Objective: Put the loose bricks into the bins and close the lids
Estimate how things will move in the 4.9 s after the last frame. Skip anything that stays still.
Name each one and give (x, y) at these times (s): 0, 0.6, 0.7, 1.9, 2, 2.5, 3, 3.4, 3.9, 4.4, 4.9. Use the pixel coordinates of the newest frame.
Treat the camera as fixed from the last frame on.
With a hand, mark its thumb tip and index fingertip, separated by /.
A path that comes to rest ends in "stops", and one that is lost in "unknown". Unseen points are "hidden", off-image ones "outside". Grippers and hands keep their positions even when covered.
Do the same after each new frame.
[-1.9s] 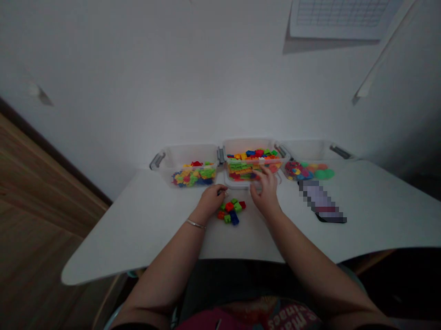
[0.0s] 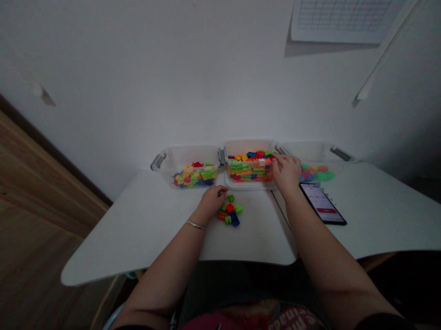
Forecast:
lime green brick: (231, 198) (231, 198) (231, 198) (237, 197) (242, 197) (278, 151) (271, 157) (273, 155) (273, 155) hidden hidden
white brick: hidden hidden hidden hidden hidden hidden hidden hidden (232, 193) (240, 195) (243, 194)
left hand: (223, 193)/(228, 190) (225, 193)/(230, 190) (226, 193)/(231, 189) (225, 194)/(231, 190) (226, 194)/(231, 190) (224, 195)/(229, 191) (224, 196)/(229, 192) (225, 194)/(230, 190) (223, 183)/(229, 181) (225, 184)/(227, 180) (227, 186)/(228, 181)
right hand: (274, 160)/(271, 155) (263, 179)/(267, 164) (255, 185)/(254, 171) (242, 201)/(234, 200) (244, 200)/(237, 199) (278, 157)/(276, 151) (269, 159)/(269, 151) (269, 167)/(274, 152) (245, 199)/(229, 194) (249, 197)/(244, 194) (245, 199)/(239, 193)

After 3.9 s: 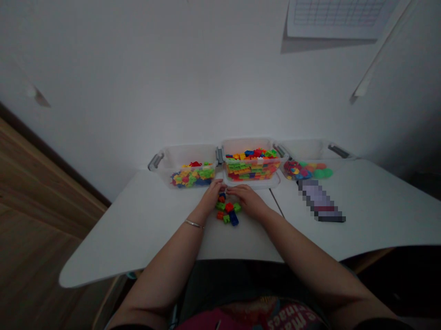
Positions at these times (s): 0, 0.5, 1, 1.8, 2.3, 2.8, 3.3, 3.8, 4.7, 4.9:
white brick: (228, 192) (235, 195) (239, 194) (269, 155) (271, 155) stops
red-orange square brick: (229, 207) (229, 207) (229, 207) (229, 207) (229, 207) (229, 207) (237, 201) (242, 193) (278, 155) (276, 156)
left hand: (219, 183)/(225, 181) (221, 184)/(223, 179) (223, 185)/(224, 181) (220, 185)/(223, 184) (221, 185)/(222, 181) (221, 183)/(223, 180) (221, 183)/(223, 180) (230, 195)/(234, 191) (231, 201)/(238, 202) (231, 201)/(237, 202)
right hand: (241, 199)/(225, 194) (245, 196)/(240, 193) (241, 198)/(235, 193) (266, 161)/(266, 152) (261, 167)/(270, 149) (231, 211)/(225, 202) (236, 203)/(230, 198) (243, 194)/(243, 192) (275, 160)/(278, 149) (274, 160)/(272, 153)

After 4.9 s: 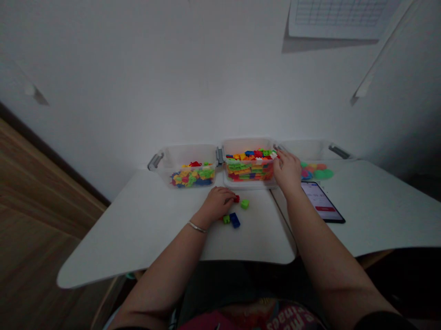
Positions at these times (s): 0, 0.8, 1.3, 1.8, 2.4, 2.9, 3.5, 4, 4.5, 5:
small dark red brick: (236, 199) (236, 199) (238, 199) (261, 176) (240, 156) (239, 155) (239, 155) (239, 155) hidden hidden
lime green square brick: (245, 204) (245, 204) (245, 204) (245, 204) (245, 204) (245, 204) (248, 202) (254, 194) (268, 159) (261, 156)
left hand: (233, 200)/(239, 201) (225, 192)/(231, 188) stops
right hand: (277, 159)/(275, 151) (239, 203)/(232, 195) (239, 202)/(234, 200) (259, 176)/(254, 170) (243, 159)/(240, 154) (247, 173)/(247, 152) (248, 207)/(242, 197) (254, 197)/(252, 190) (269, 165)/(265, 156) (249, 169)/(248, 151)

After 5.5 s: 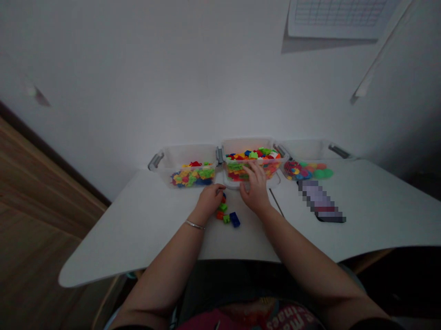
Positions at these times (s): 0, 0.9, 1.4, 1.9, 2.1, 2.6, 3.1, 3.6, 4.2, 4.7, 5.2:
small blue brick: hidden hidden (236, 195) (235, 192) (235, 192) (249, 179) (260, 155) stops
small orange brick: hidden hidden (233, 196) (230, 190) (230, 190) (222, 184) (221, 184) (222, 184) (226, 187) (232, 193) (273, 157)
left hand: (221, 191)/(226, 188) (219, 192)/(222, 193) (223, 195)/(228, 192) (228, 195)/(229, 190) (228, 194)/(230, 189) (223, 188)/(225, 183) (223, 188)/(225, 184) (224, 188)/(225, 183) (229, 189)/(223, 180) (231, 194)/(230, 184) (221, 188)/(223, 183)
right hand: (243, 183)/(242, 166) (232, 199)/(225, 194) (239, 198)/(230, 192) (235, 196)/(230, 189) (235, 196)/(230, 188) (247, 181)/(244, 173) (260, 155)/(259, 150) (258, 164)/(266, 147) (233, 194)/(227, 186) (234, 196)/(230, 192) (272, 161)/(274, 154)

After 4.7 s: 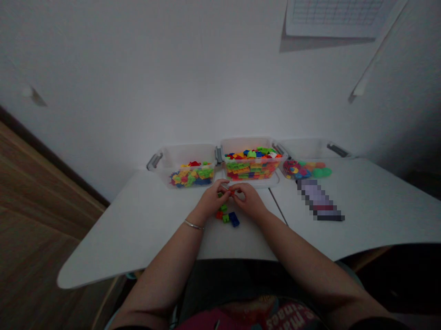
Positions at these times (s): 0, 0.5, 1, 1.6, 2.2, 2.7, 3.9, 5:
small orange brick: (232, 192) (272, 156) (267, 156) hidden hidden hidden hidden hidden
small yellow brick: (224, 198) (224, 198) (224, 198) (224, 198) (226, 197) (236, 193) (269, 151) hidden
left hand: (230, 193)/(230, 183) (220, 188)/(222, 182) (220, 189)/(221, 184) (219, 186)/(221, 182) (217, 184)/(218, 180) (217, 185)/(219, 181) (216, 187)/(219, 185) (216, 193)/(220, 193)
right hand: (233, 195)/(229, 192) (271, 160)/(273, 154) (267, 156)/(264, 154) (258, 169)/(264, 154) (229, 202)/(222, 198) (238, 195)/(233, 189) (267, 157)/(268, 147) (230, 202)/(218, 195)

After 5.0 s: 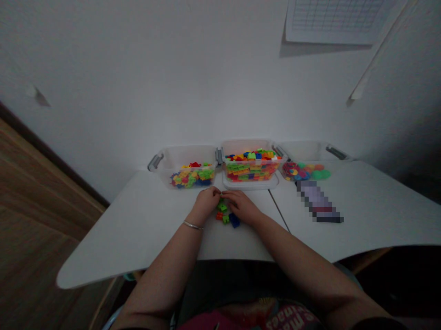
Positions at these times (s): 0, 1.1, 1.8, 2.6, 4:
small lime green brick: (222, 199) (247, 173) (244, 165) (241, 157) (241, 157)
lime green brick: (224, 208) (224, 208) (224, 208) (225, 209) (274, 157)
lime green brick: (220, 206) (220, 206) (220, 206) hidden (229, 198)
left hand: (217, 195)/(221, 195) (220, 192)/(224, 188) (219, 191)/(222, 187) (215, 187)/(219, 184) (226, 199)/(231, 199)
right hand: (230, 203)/(218, 197) (245, 177)/(243, 170) (235, 168)/(234, 157) (225, 209)/(216, 213) (273, 161)/(271, 157)

